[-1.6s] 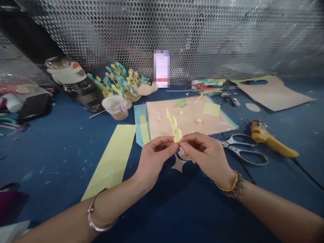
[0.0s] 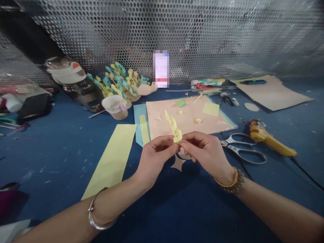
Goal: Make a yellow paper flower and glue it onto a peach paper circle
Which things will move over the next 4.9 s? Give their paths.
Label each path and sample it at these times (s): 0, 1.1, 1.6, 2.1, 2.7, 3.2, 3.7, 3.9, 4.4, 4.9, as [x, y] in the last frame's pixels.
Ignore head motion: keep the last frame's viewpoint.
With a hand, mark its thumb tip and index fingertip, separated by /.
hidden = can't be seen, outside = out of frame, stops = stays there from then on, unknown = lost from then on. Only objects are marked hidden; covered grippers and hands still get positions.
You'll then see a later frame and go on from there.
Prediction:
yellow hot glue gun: [267, 138] [267, 138] [267, 138] [267, 138] hidden hidden [258, 143] [222, 147] [221, 145] [220, 144]
left hand: [179, 145]/[177, 139] [179, 144]/[178, 140] [179, 142]/[176, 141] [179, 144]/[177, 142] [176, 140]/[174, 138] [176, 140]/[174, 138] [175, 139]/[174, 138] [176, 139]/[174, 137] stops
right hand: [181, 143]/[180, 144] [180, 142]/[178, 144] [181, 139]/[180, 142] [180, 140]/[181, 145] [227, 130]/[225, 126] unknown

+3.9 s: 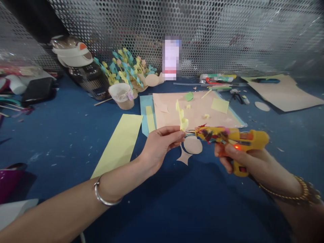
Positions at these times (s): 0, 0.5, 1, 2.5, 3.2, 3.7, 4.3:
right hand: [221, 146]/[216, 155] [222, 142]/[220, 156] [221, 142]/[220, 156] [218, 145]/[221, 160] [218, 144]/[223, 160] [218, 145]/[225, 162] [218, 145]/[225, 162]

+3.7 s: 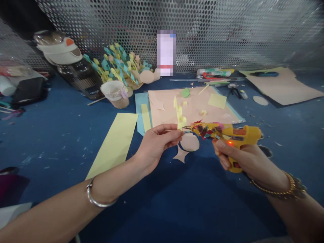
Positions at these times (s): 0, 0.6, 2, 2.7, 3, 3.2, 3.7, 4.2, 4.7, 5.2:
yellow paper flower: [180, 114] [180, 114] [181, 113] [184, 114] [185, 114] [185, 114] [183, 115] [186, 115] stops
yellow hot glue gun: [230, 137] [231, 137] [276, 139] stops
left hand: [183, 131]/[179, 128] [183, 131]/[179, 128] [182, 131]/[179, 128] [184, 133]/[184, 130] [184, 133]/[184, 129] [184, 132]/[184, 130] [184, 132]/[182, 130] [186, 134]/[183, 132] stops

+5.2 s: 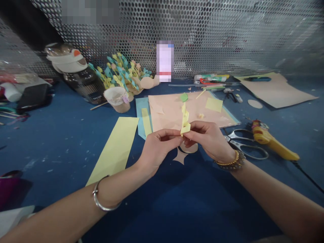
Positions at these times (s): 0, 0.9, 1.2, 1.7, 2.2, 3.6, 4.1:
left hand: [185, 138]/[182, 135] [185, 138]/[182, 135] [185, 139]/[182, 135] [185, 139]/[184, 135] [186, 140]/[185, 137] [186, 139]/[187, 140] [187, 141]/[187, 142]

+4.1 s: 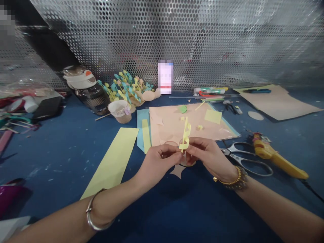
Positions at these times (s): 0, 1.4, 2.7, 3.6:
right hand: [184, 147]/[181, 148] [183, 150]/[183, 154] stops

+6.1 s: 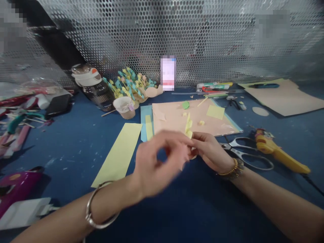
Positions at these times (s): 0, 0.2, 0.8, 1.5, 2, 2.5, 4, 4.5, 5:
yellow paper flower: [189, 127] [184, 133] [179, 132] [180, 132] [179, 132] [179, 133] [176, 132] [176, 133] [172, 129]
left hand: [167, 143]/[170, 139] [174, 132]/[177, 134] [179, 136]/[178, 141] [179, 136]/[178, 141] [178, 136]/[177, 141] [179, 136]/[179, 141] [177, 136]/[176, 143] [178, 136]/[178, 142] [173, 131]/[172, 140]
right hand: [184, 141]/[185, 146] [181, 147]/[181, 150] [180, 147]/[179, 151] [179, 148]/[179, 153] [177, 153]/[175, 151] [178, 152]/[176, 153] [180, 149]/[180, 150] [181, 150]/[180, 150] [195, 142]/[191, 140]

